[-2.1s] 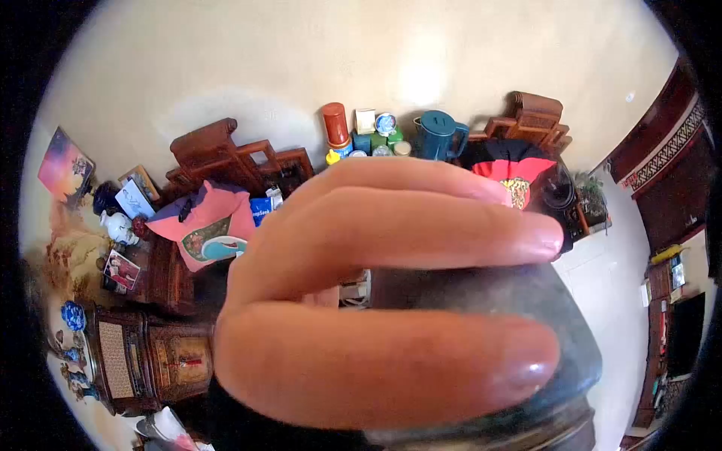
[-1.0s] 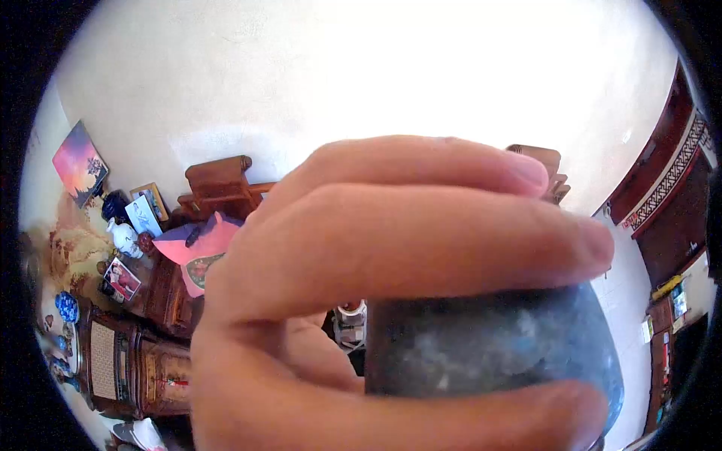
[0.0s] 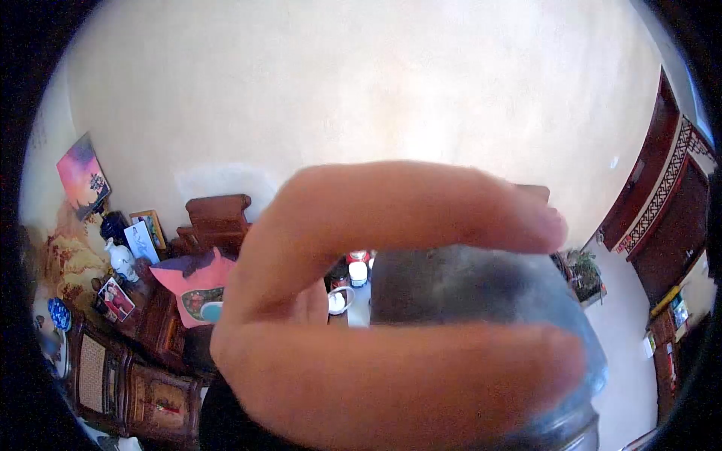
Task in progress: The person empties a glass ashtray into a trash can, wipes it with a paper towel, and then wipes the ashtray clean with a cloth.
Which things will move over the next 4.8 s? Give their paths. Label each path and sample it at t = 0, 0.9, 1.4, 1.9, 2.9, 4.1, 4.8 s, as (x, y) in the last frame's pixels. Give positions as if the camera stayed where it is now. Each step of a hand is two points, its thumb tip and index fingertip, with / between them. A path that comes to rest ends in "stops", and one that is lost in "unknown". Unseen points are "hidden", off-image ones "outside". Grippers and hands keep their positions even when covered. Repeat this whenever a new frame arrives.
dark ceramic teacup: (479, 316) (392, 354) (379, 346) stops
left hand: (512, 363)/(523, 273) (391, 365)/(397, 344) (385, 348)/(387, 338) (265, 259)/(270, 225) (134, 370)/(110, 323) (349, 357)/(333, 327) (350, 355)/(336, 324)
right hand: (419, 349)/(416, 346) (431, 361)/(429, 359) (448, 333)/(447, 329) (445, 341)/(444, 338) (404, 336)/(401, 331) (423, 400)/(424, 396) (412, 450)/(414, 446)

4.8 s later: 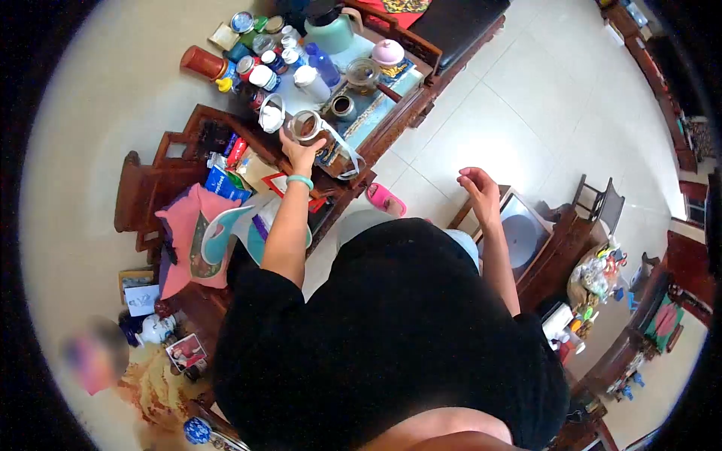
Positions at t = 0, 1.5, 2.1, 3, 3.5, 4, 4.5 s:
left hand: (323, 140)/(283, 129) (448, 280)/(449, 277) (460, 327)/(462, 322) (509, 387)/(508, 377) (527, 393)/(530, 386) (553, 391)/(553, 387) (561, 403)/(559, 400)
right hand: (464, 178)/(462, 173) (433, 361)/(433, 358) (442, 409)/(439, 404) (481, 416)/(474, 413) (504, 417)/(506, 415) (519, 420)/(518, 419) (534, 425)/(535, 424)

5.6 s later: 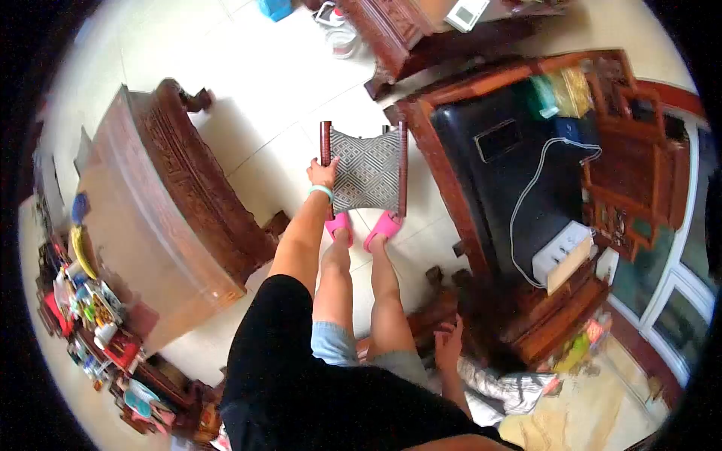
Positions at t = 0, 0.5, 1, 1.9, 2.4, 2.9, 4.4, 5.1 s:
folding stool with gray woven seat: (364, 171) (341, 165) (283, 146) stops
green packet: (543, 96) (543, 96) (543, 96) (543, 96) (543, 96) (539, 95) (546, 137) (555, 109)
left hand: (336, 161)/(317, 160) (305, 148)/(306, 156) (247, 150)/(245, 150) (384, 265)/(386, 251) (371, 217)/(372, 212) (436, 268)/(429, 258) (571, 153)/(575, 122) (569, 133)/(584, 121)
right hand: (439, 333)/(457, 316) (442, 298)/(457, 278) (439, 295)/(450, 276) (466, 314)/(478, 298) (541, 201)/(547, 192) (532, 111)/(529, 120) (581, 160)/(571, 164) (529, 129)/(521, 127)

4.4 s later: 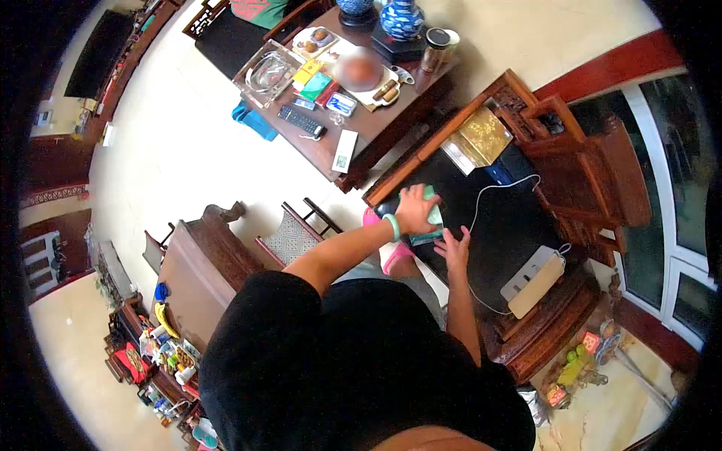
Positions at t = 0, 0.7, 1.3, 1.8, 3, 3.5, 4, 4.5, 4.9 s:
green packet: (426, 216) (455, 175) (451, 169) stops
small blue lighter: (305, 105) (305, 105) (305, 105) (302, 103) hidden (318, 69) (312, 80) stops
black remote control: (302, 121) (302, 121) (302, 121) (302, 121) (302, 121) (302, 121) (301, 122) (292, 122) (321, 158)
left hand: (435, 229)/(439, 199) (448, 203)/(462, 187) (346, 200)/(346, 195) (306, 112)/(286, 101) (304, 93)/(316, 74) (304, 91)/(315, 71) (283, 120)/(293, 106) (277, 129)/(287, 113) (292, 142)/(297, 126)
right hand: (444, 231)/(456, 228) (449, 194)/(446, 193) (459, 192)/(470, 193) (361, 148)/(366, 133) (347, 146)/(351, 138) (345, 150)/(349, 143) (331, 148)/(333, 141) (293, 136)/(295, 116) (311, 172)/(324, 158)

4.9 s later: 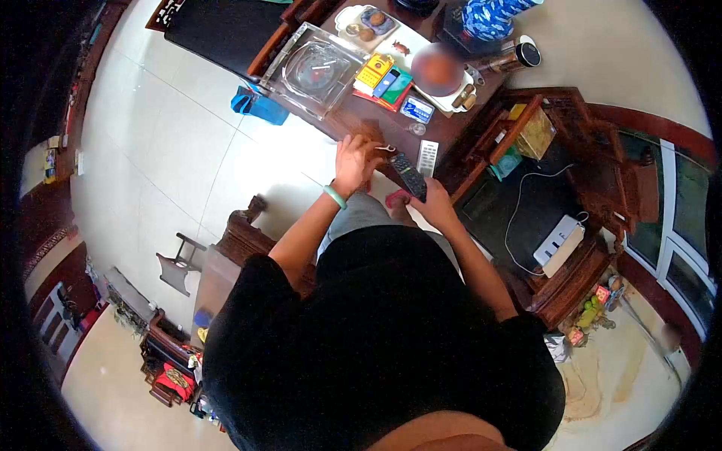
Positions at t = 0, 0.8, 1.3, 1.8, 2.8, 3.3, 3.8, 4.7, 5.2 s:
black remote control: (410, 177) (409, 154) (363, 134) (363, 133) hidden hidden hidden hidden hidden
white dental floss pick: (386, 148) (394, 158) (406, 159) (417, 160) stops
small lined trash can: hidden hidden hidden hidden (210, 271) (210, 271) (210, 271) (226, 259) (210, 227)
left hand: (380, 166)/(384, 147) (387, 158)/(385, 156) (321, 173)/(323, 171) (340, 204)/(340, 200) (267, 214)/(269, 210) (202, 238)/(202, 235) (183, 249)/(183, 248) (231, 253)/(235, 250) (205, 213)/(206, 209)
right hand: (410, 200)/(420, 182) (403, 175)/(418, 162) (345, 143)/(373, 147) (344, 139)/(376, 147) (291, 183)/(298, 172) (171, 187)/(173, 177) (139, 186)/(135, 182) (151, 232)/(152, 231) (148, 228)/(149, 228)

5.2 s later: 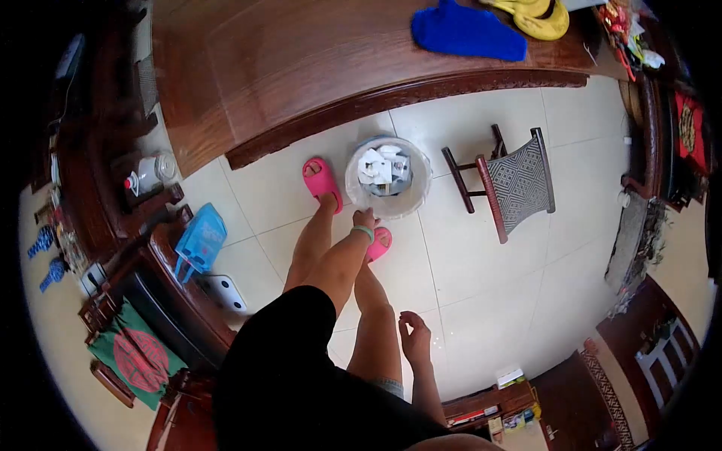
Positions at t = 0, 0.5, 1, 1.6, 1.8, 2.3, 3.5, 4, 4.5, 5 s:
square glass ashtray: (67, 274) (67, 274) (67, 274) (67, 260) (72, 255) (73, 262) (322, 354) (368, 305) (381, 236) (389, 219)
left hand: (371, 203)/(368, 205) (265, 270)/(274, 259) (127, 313)/(127, 307) (82, 275)/(88, 268) (82, 275)/(84, 265) (84, 285)/(86, 278) (282, 322)/(288, 322) (330, 274)/(331, 285) (355, 220)/(360, 227) (361, 205)/(362, 210)
right hand: (403, 320)/(404, 315) (355, 340)/(356, 327) (147, 273)/(147, 260) (58, 238)/(64, 226) (67, 238)/(76, 223) (71, 239)/(82, 231) (354, 356)/(383, 337) (397, 306)/(429, 278) (401, 234)/(405, 217) (411, 223)/(412, 220)

